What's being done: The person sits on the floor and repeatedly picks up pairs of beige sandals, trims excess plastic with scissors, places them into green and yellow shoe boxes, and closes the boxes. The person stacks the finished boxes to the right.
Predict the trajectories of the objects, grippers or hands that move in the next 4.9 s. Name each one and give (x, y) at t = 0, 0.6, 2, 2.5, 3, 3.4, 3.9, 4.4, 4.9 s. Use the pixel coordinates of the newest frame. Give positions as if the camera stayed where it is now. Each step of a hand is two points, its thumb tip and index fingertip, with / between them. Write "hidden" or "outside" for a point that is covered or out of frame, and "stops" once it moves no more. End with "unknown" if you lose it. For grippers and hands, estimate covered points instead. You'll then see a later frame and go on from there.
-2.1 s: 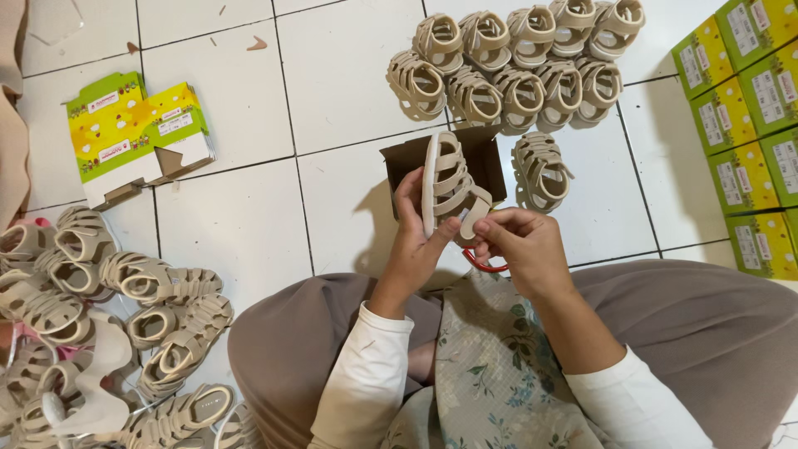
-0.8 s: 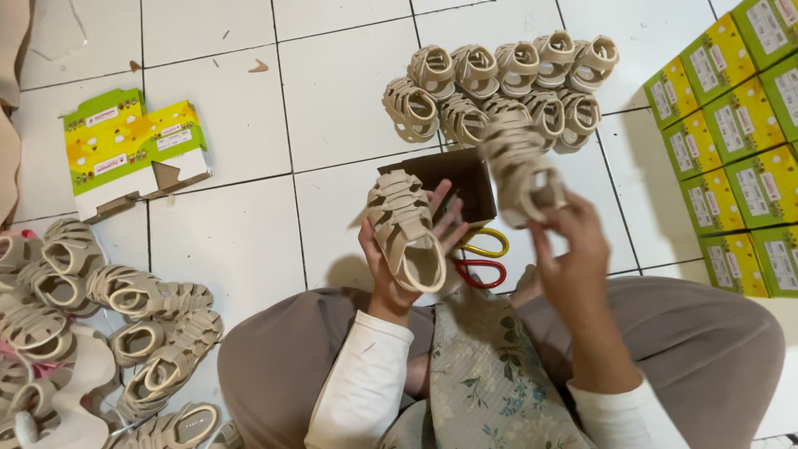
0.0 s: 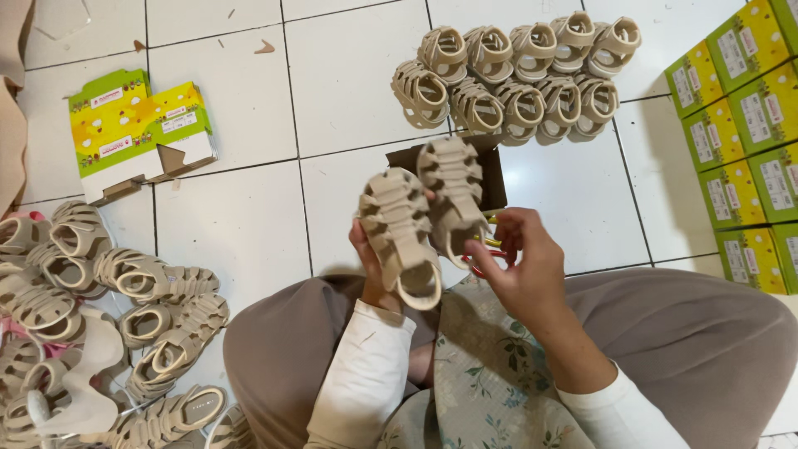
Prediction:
beige sandal: (400, 237) (382, 234) (447, 252) (444, 240) (434, 241) (469, 167) (427, 201) (427, 202) (447, 201)
beige sandal: (454, 197) (431, 198) (502, 163) (417, 176) (411, 183) (420, 173) stops
green and yellow shoe box: (449, 177) (449, 177) (449, 177) (449, 177) (449, 177) (419, 190) (439, 182) stops
left hand: (350, 218)/(405, 182) (328, 232)/(383, 188) (461, 279)/(450, 227) (454, 261)/(431, 226) (444, 259)/(426, 221) (371, 173)/(387, 161) (408, 234)/(396, 166) (406, 208)/(390, 165) (413, 212)/(407, 203)
right hand: (484, 237)/(497, 225) (466, 272)/(455, 253) (541, 188)/(523, 175) (452, 183)/(448, 176) (439, 185)/(445, 176) (497, 161)/(467, 155) (455, 221)/(426, 188) (469, 209)/(442, 179) (488, 206)/(486, 187)

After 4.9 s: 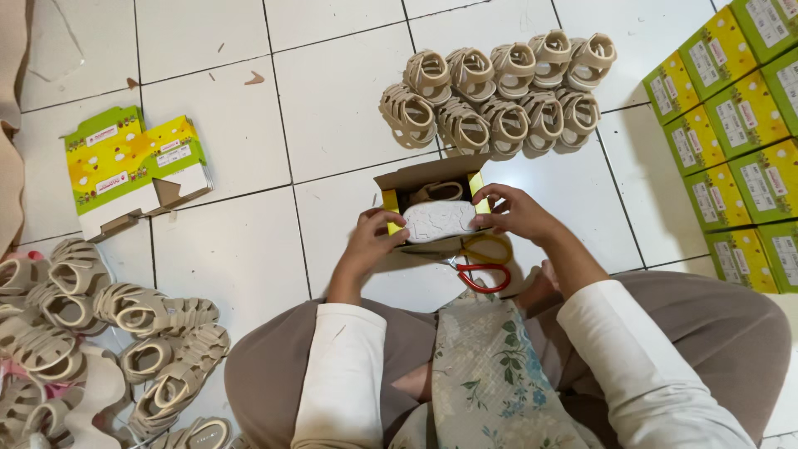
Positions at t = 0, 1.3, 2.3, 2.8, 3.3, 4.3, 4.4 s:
green and yellow shoe box: (434, 206) (433, 209) outside outside hidden hidden hidden
left hand: (406, 234)/(400, 225) (440, 251)/(430, 195) (428, 234)/(413, 213) (423, 236)/(408, 216) (411, 229)/(393, 209) (104, 228)/(111, 221) (106, 224)/(114, 219)
right hand: (480, 223)/(477, 205) (458, 240)/(441, 204) outside outside unknown

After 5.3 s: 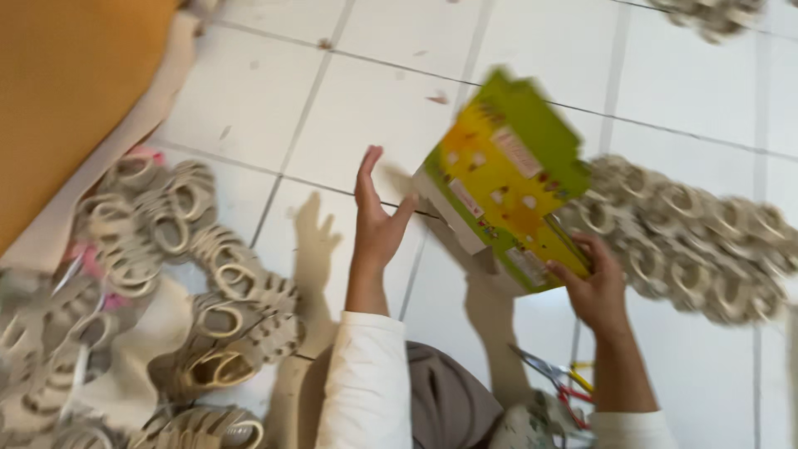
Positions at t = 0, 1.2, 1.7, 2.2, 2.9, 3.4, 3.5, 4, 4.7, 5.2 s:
scissors with red and yellow handles: (561, 380) (698, 399) (759, 420) stops
stack of flat green and yellow shoe boxes: (505, 185) (527, 287) (583, 323) (553, 333) (571, 315) stops
beige sandal: (577, 208) (577, 208) (577, 208) (577, 208) (577, 208) (573, 207) (563, 221) outside outside (796, 280)
left hand: (407, 201)/(375, 159) (521, 309)/(515, 287) (557, 350)/(544, 314) (532, 345)/(510, 334) (528, 285)/(516, 268) (538, 274)/(526, 258) (541, 276)/(530, 260) (546, 291)/(535, 274) stops
right hand: (548, 265)/(563, 241) (733, 421)/(745, 392) (697, 383)/(705, 355) (652, 381)/(649, 366) (645, 281)/(653, 259) (620, 236)/(626, 234) (619, 251)/(625, 249) outside outside outside

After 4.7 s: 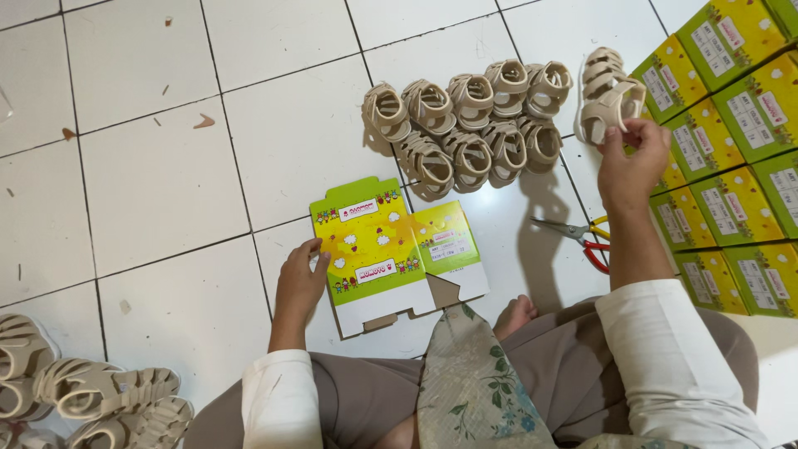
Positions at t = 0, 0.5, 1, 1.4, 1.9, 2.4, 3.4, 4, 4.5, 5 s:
beige sandal: (607, 97) (548, 113) (476, 122) (395, 162) (337, 211) (331, 212) (311, 302) (360, 299) (499, 227) (496, 250)
beige sandal: (387, 112) (387, 112) (387, 112) (387, 112) (387, 112) (381, 109) (499, 220) (530, 222) stops
left hand: (327, 253)/(318, 243) (330, 253)/(320, 243) (328, 252)/(318, 240) (330, 235)/(333, 224) (322, 230)/(322, 211) (303, 220)/(303, 205) (258, 320)/(321, 283) (337, 326)/(363, 285) (341, 301)/(326, 288) (346, 309)/(330, 298)
right hand: (609, 132)/(618, 127) (556, 144)/(566, 146) (478, 162)/(487, 161) (416, 201)/(421, 196) (368, 244)/(362, 227) (376, 122)/(377, 115) (498, 268)/(508, 254) (372, 374)/(384, 356) (493, 255)/(502, 252) (489, 277)/(507, 263)

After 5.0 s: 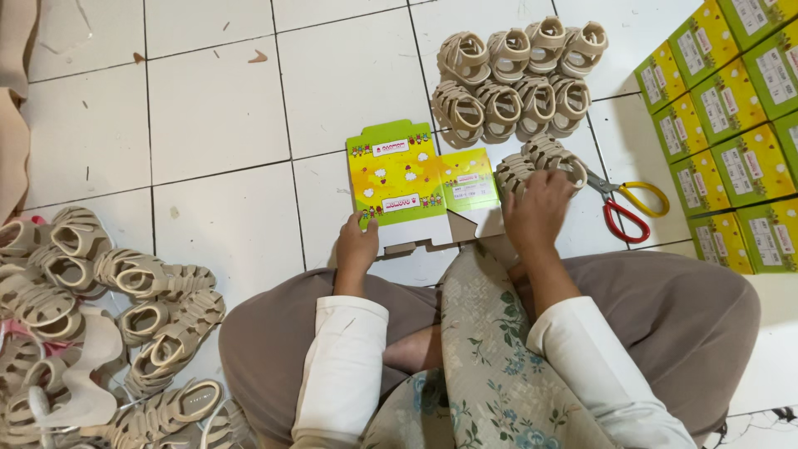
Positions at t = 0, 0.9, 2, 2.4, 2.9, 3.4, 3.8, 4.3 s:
green and yellow shoe box: hidden (389, 169) (400, 177) (404, 184) (403, 190) (402, 191) (395, 173) (401, 156)
beige sandal: (516, 178) (502, 185) stops
left hand: (374, 218)/(360, 211) (418, 222)/(423, 224) (387, 187)/(340, 167) (374, 203)/(346, 177) (387, 201)/(345, 166) (371, 197)/(350, 168) (357, 171)/(354, 160) (383, 187)/(358, 134)
right hand: (507, 201)/(525, 190) (462, 203)/(440, 171) (455, 127)/(435, 132) (465, 125)/(452, 138) (422, 187)/(439, 152) (418, 188)/(434, 158) (435, 170)/(435, 148) (431, 171)/(441, 165)

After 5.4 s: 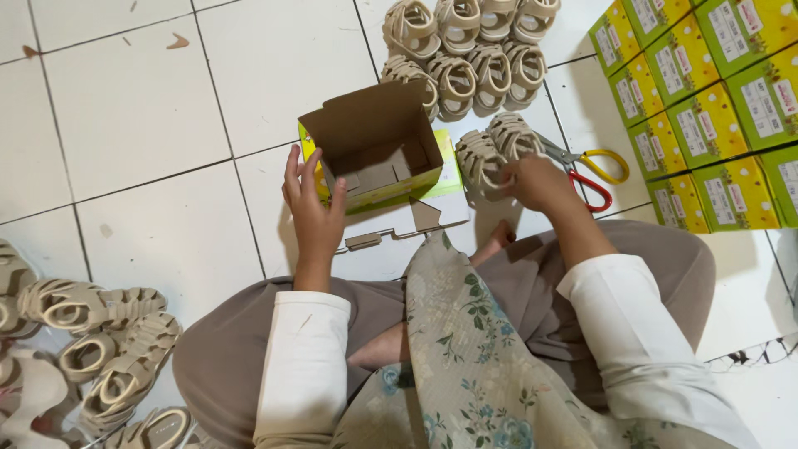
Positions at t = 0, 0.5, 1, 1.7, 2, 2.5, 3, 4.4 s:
scissors with red and yellow handles: (583, 170) (583, 170) (583, 170) (570, 164) (547, 174) (555, 174) (556, 175) (458, 212)
beige sandal: (483, 163) (347, 223) (268, 234) (249, 220) (224, 216) (218, 210) (235, 203) (254, 191)
beige sandal: (516, 140) (435, 158) (369, 187) (356, 183) (347, 179) (353, 170) (351, 166) (352, 157)
left hand: (344, 181)/(320, 152) (335, 200)/(378, 172) (279, 204)/(325, 169) (267, 204)/(318, 160) (262, 205)/(313, 164) (272, 190)/(318, 158) (275, 194)/(316, 161) (291, 194)/(326, 168)
right hand: (503, 191)/(506, 181) (429, 237)/(432, 210) (395, 262)/(377, 241) (562, 196)/(564, 182) (545, 186)/(562, 158) (539, 195)/(560, 165) (541, 182)/(551, 163) (456, 206)/(434, 223)

